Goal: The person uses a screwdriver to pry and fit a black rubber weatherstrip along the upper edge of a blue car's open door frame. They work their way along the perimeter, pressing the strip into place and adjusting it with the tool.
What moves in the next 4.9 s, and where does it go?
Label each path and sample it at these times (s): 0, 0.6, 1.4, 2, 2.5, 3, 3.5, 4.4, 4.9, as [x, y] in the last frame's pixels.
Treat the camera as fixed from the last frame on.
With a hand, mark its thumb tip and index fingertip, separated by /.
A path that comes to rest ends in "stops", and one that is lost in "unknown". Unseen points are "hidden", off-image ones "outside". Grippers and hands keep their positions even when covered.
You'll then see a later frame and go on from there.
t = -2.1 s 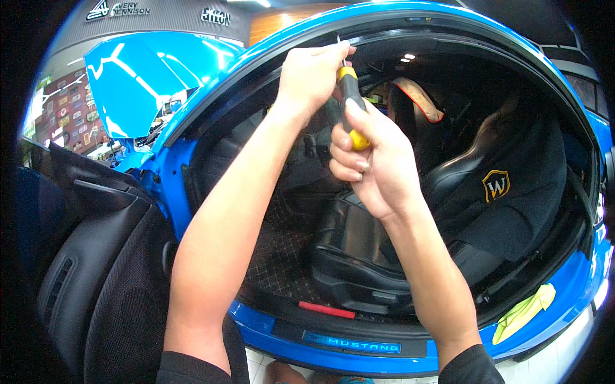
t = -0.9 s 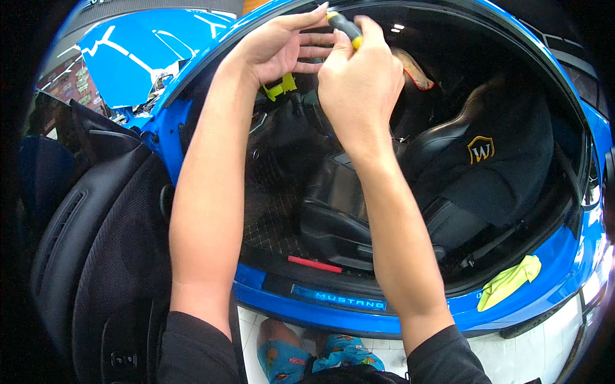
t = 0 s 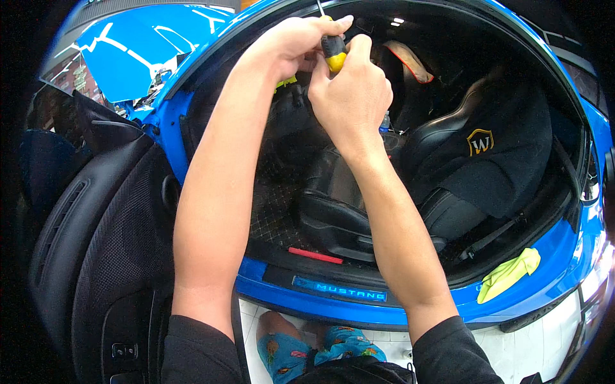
black and yellow screwdriver: [330, 36] [335, 25] [348, 26] [339, 37] [339, 31] [332, 28] [350, 28] [345, 32] [351, 26]
left hand: [347, 21]/[343, 37] [330, 11]/[343, 26] [331, 12]/[337, 37] [335, 13]/[352, 28] [338, 8]/[345, 19] [325, 5]/[337, 12] [337, 7]/[353, 10] [336, 12]/[355, 24] [333, 5]/[353, 7]
right hand: [326, 60]/[350, 54] [339, 35]/[330, 44] [356, 34]/[369, 21] [358, 48]/[332, 44] [336, 45]/[349, 28] [330, 41]/[344, 33] [374, 26]/[353, 25] [344, 45]/[362, 32] [381, 37]/[356, 33]

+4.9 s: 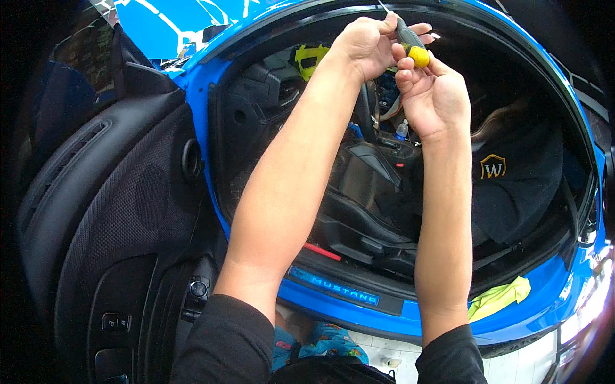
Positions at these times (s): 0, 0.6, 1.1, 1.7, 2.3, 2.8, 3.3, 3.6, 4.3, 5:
black and yellow screwdriver: [405, 34] [397, 36] [404, 29] [407, 29] [401, 41] [386, 28] [398, 26] [394, 36] [393, 17] [393, 31]
left hand: [392, 10]/[408, 16] [404, 22]/[401, 35] [390, 11]/[405, 21] [392, 7]/[400, 17] [394, 16]/[403, 23] [387, 2]/[396, 13] [380, 8]/[396, 22] [394, 14]/[400, 21] outside/[390, 7] [389, 16]/[390, 23]
right hand: [431, 50]/[409, 41] [395, 44]/[423, 36] [415, 34]/[430, 37] [430, 33]/[421, 34] [440, 40]/[411, 45] [396, 38]/[406, 4] [386, 33]/[407, 34] [416, 36]/[403, 36] [390, 31]/[411, 20] [398, 39]/[424, 28]

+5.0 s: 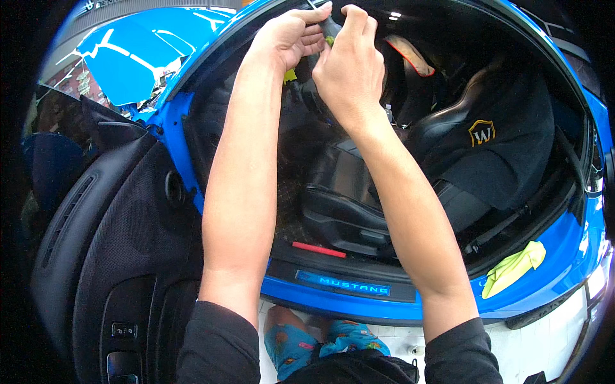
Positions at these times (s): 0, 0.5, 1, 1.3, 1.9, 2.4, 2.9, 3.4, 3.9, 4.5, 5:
black and yellow screwdriver: [327, 24] [321, 18] [324, 30] [316, 34] [311, 22] [329, 33] [328, 34] [326, 35] [329, 35] [328, 34] [319, 25]
left hand: [322, 11]/[328, 17] [306, 6]/[322, 13] [308, 11]/[325, 20] [301, 16]/[309, 23] outside/[325, 9] [329, 8]/[331, 23] [329, 11]/[329, 24] [324, 16]/[324, 26] [329, 12]/[328, 24] [329, 12]/[327, 22] [307, 7]/[320, 8]
right hand: [327, 32]/[350, 12] [321, 29]/[341, 15] [321, 41]/[332, 38] [333, 35]/[323, 39] [319, 33]/[330, 21] [320, 44]/[342, 31] [321, 44]/[344, 34] [321, 45]/[344, 34] [323, 43]/[345, 34] [323, 45]/[344, 36] [354, 16]/[331, 23]

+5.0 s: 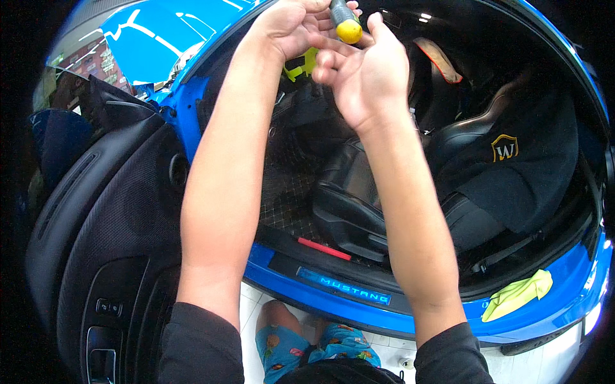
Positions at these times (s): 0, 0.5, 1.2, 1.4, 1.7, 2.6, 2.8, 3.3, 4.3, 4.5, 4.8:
black and yellow screwdriver: [341, 13] [342, 15] [340, 20] [345, 19] [340, 12] [349, 25] [341, 21] [324, 18] [325, 3] [322, 16] [331, 15]
left hand: outside outside/[356, 4] outside outside outside [368, 56]/[359, 33] [360, 69]/[359, 48] [348, 45]/[340, 27] [320, 13]/[343, 1] [311, 17]/[347, 24] [357, 22]/[354, 37]
right hand: [377, 5]/[352, 11] [361, 10]/[360, 2] [356, 12]/[331, 19] [359, 14]/[359, 22] [351, 14]/[361, 4] [332, 2]/[322, 8] outside/[318, 6] outside outside stops

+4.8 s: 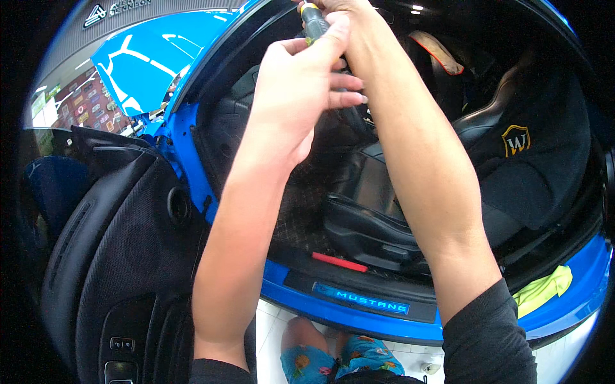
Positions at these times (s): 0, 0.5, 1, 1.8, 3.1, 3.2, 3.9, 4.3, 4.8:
black and yellow screwdriver: [313, 21] [301, 12] [288, 19] [312, 26] [320, 27] [316, 26] [337, 22] [325, 14] [329, 23]
left hand: [337, 26]/[338, 43] [292, 26]/[319, 8] [306, 31]/[278, 46] [335, 36]/[297, 37] [320, 44]/[303, 43] [338, 44]/[297, 39] [315, 27]/[302, 30] outside outside
right hand: outside outside outside outside outside/[284, 1] outside/[285, 2] [344, 35]/[348, 32] [320, 13]/[340, 14] [356, 16]/[328, 38]

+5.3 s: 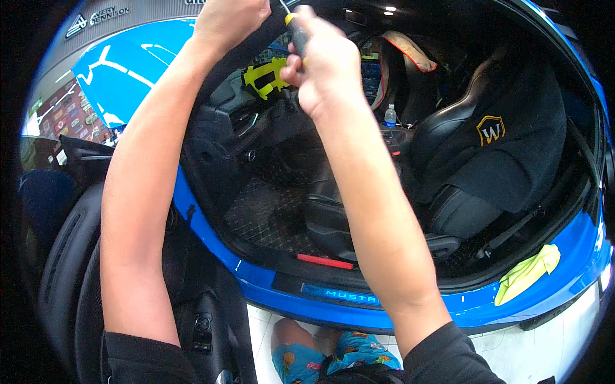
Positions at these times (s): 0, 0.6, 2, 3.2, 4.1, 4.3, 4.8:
black and yellow screwdriver: [296, 31] [302, 22] [299, 24] [313, 21] [319, 25] [321, 24] [310, 31]
left hand: outside [291, 16]/[294, 33] [280, 11]/[305, 17] [281, 6]/[318, 5] outside [288, 3]/outside [282, 6]/[311, 6]
right hand: [300, 17]/[290, 33] [318, 3]/[324, 11] [323, 18]/[306, 36] [323, 32]/[328, 21] [312, 43]/[320, 19] [366, 17]/[324, 30] [310, 51]/[326, 20]

